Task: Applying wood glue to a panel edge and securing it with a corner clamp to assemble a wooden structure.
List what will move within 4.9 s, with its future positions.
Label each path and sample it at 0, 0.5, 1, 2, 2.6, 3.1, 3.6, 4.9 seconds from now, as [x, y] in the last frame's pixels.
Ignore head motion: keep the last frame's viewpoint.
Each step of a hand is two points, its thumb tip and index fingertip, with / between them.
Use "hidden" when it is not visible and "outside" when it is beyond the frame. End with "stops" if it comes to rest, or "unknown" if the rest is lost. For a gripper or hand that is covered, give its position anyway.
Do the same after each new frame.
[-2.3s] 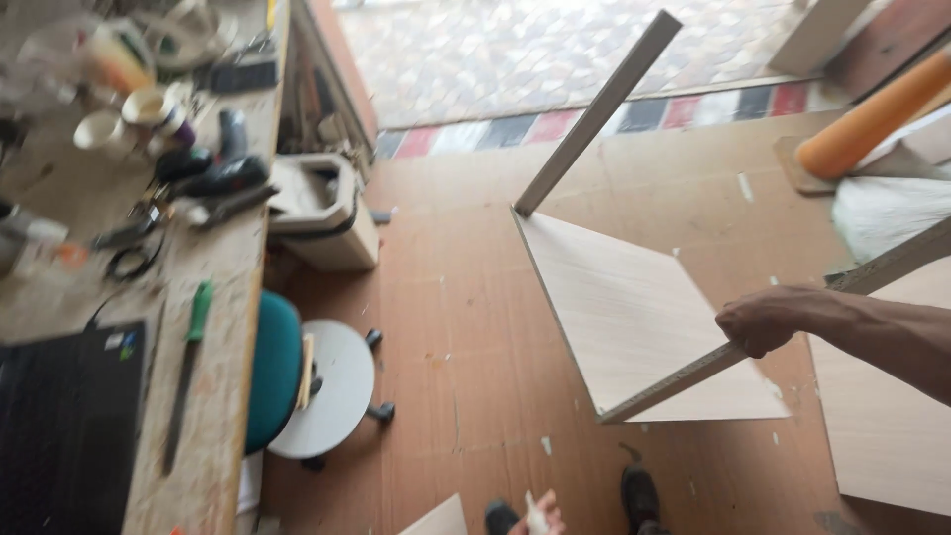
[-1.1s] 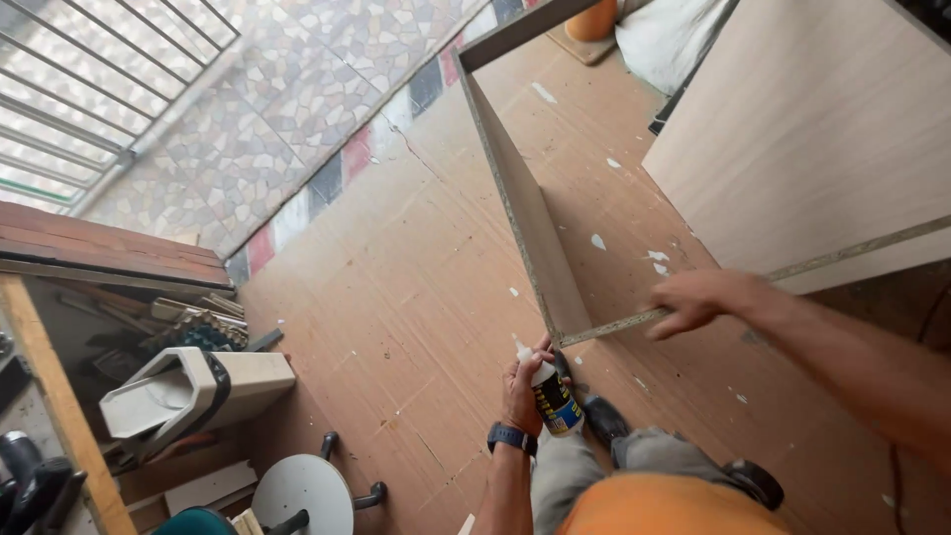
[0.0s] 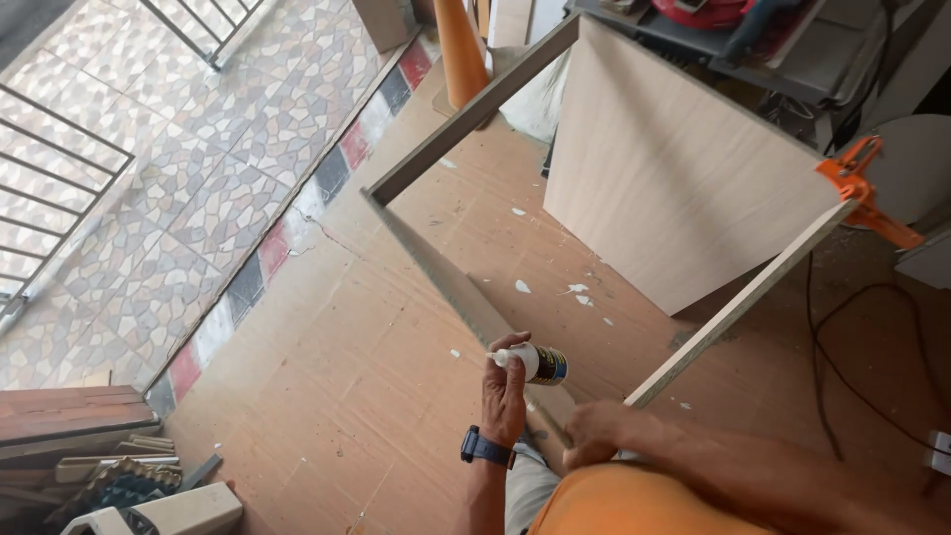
wooden panel with two rails: [475, 320] [516, 323] [493, 320] [545, 302] [721, 210] [716, 210] [707, 222] [686, 245]
white wood glue bottle: [535, 364] [578, 367] [570, 367] [754, 271] outside outside outside outside
left hand: [512, 359]/[524, 343] [568, 366]/[564, 349] [552, 365]/[545, 346] [719, 344]/[700, 336] [861, 233]/[832, 246] [857, 237]/[830, 256] [849, 246]/[820, 269] [826, 272]/[808, 281]
right hand: [566, 460]/[591, 454] [608, 478]/[618, 470] [594, 409]/[579, 346] [756, 298]/[752, 246] outside outside outside outside

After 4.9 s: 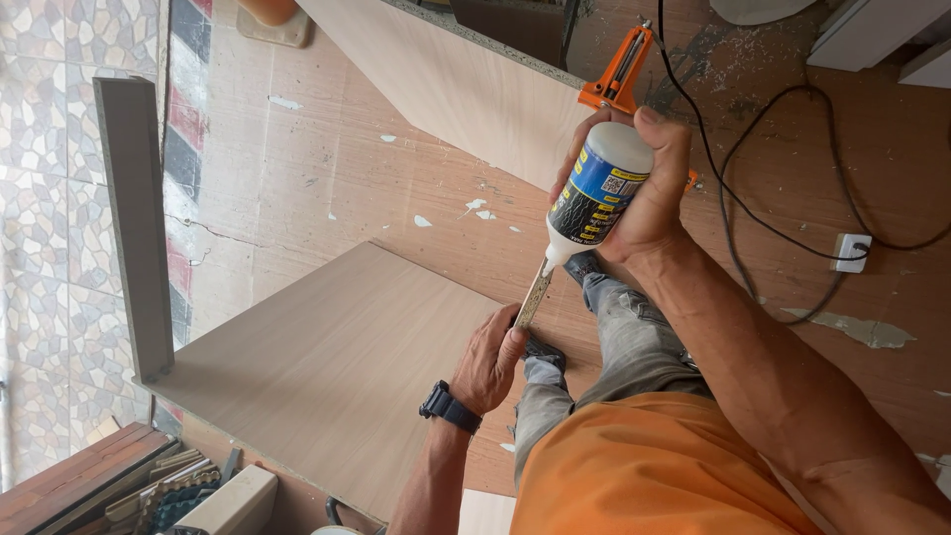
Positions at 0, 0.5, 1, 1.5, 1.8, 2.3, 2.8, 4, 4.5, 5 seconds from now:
wooden panel with two rails: [339, 372] [344, 368] [348, 365] [367, 342] [371, 335] [367, 331] [368, 324] [372, 320] stops
white wood glue bottle: [596, 192] [604, 187] [611, 178] [630, 126] [632, 105] [623, 103] [625, 104] [623, 114] stops
left hand: [519, 327]/[531, 310] [516, 327]/[530, 311] [513, 323]/[525, 307] [523, 309]/[533, 291] [523, 303]/[527, 284] stops
right hand: [645, 117]/[578, 151] [645, 115]/[582, 149] [651, 108]/[586, 143] [668, 62]/[605, 100] [666, 37]/[604, 78] [653, 49]/[592, 93] [649, 62]/[591, 105] [644, 70]/[590, 114] stops

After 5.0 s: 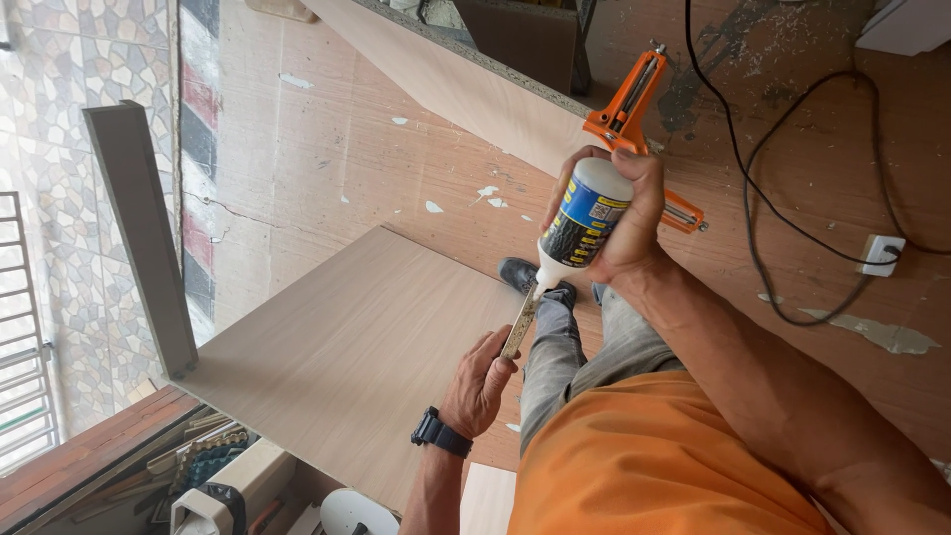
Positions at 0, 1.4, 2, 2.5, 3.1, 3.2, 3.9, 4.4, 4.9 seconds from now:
wooden panel with two rails: [354, 363] [362, 361] [295, 364] [278, 389] [286, 378] [282, 380] [266, 374] [271, 354] [257, 359]
white wood glue bottle: [584, 220] [590, 210] outside outside outside stops
left hand: [505, 356]/[516, 323] [503, 359]/[517, 327] [505, 330]/[521, 313] [519, 293]/[522, 307] [540, 260]/[539, 255] [540, 259]/[540, 256] [524, 268]/[531, 268] [532, 259]/[537, 262] [524, 258]/[533, 255]
right hand: [618, 158]/[570, 185] [626, 143]/[579, 174] outside outside [539, 214]/[542, 219] [482, 122]/[488, 118] outside outside outside

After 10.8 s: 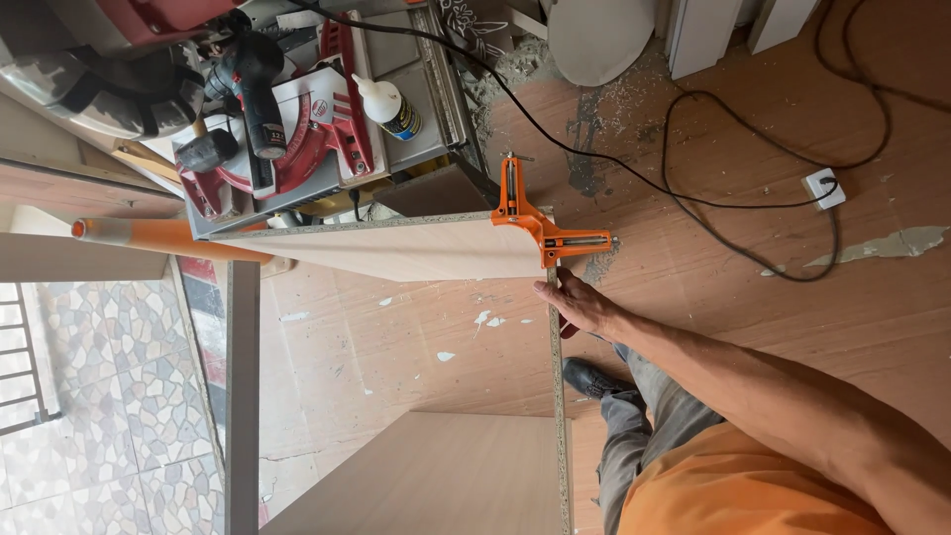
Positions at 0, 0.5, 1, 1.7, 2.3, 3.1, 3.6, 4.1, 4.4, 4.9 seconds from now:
wooden panel with two rails: hidden hidden [467, 448] [434, 480] [436, 486] [423, 477] [422, 488] [428, 501] [431, 504] [434, 507]
orange corner clamp: [536, 226] [536, 226] [536, 226] [536, 226] [550, 243] [553, 239] [553, 245] stops
right hand: [536, 280]/[549, 276] [536, 274]/[548, 274] [540, 271]/[554, 288] [622, 218]/[608, 224] [503, 219]/[491, 214] [501, 222]/[491, 221] [503, 231]/[492, 224] [503, 235]/[492, 227] [506, 236]/[494, 227] [507, 243]/[495, 234]

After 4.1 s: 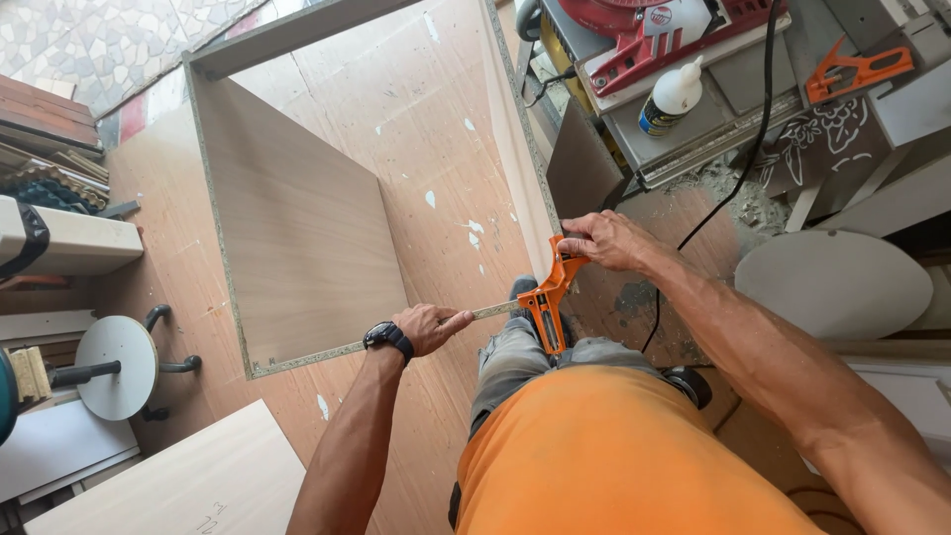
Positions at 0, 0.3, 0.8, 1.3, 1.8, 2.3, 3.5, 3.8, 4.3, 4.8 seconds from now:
wooden panel with two rails: [297, 230] [296, 233] [294, 236] [292, 233] [294, 230] [293, 235] [324, 234] [313, 230] [327, 229] [326, 233]
plain wooden panel: [520, 146] [520, 148] [517, 151] [516, 151] [517, 155] [521, 144] [521, 93] stops
left hand: [472, 312]/[460, 334] [472, 312]/[462, 330] [469, 314]/[461, 331] [467, 314]/[460, 328] [467, 313]/[460, 328] [496, 336]/[480, 319] [531, 313]/[540, 293] [537, 299]/[530, 303] [548, 297]/[518, 314] [544, 299]/[518, 314]

